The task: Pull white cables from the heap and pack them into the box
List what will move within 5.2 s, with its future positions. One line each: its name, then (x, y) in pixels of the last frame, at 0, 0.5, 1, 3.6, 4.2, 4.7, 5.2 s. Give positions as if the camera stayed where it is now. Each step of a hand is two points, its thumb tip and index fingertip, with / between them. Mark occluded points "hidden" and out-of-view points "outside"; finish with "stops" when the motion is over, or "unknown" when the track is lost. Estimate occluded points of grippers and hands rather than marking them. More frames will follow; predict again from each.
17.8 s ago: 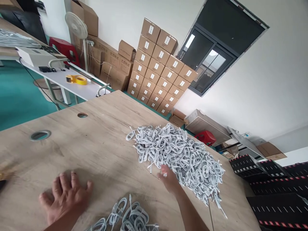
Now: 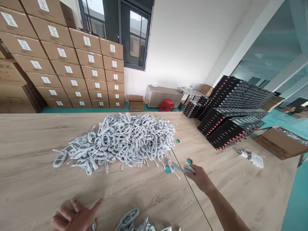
coiled white cable: hidden hidden hidden (155, 164) (155, 166) (154, 211) hidden
right hand: (184, 172)/(185, 173) (169, 178)/(167, 167) (162, 165)/(161, 160) (162, 171)/(163, 166) (161, 168)/(155, 163) (155, 215)/(146, 204) (139, 149)/(141, 143)

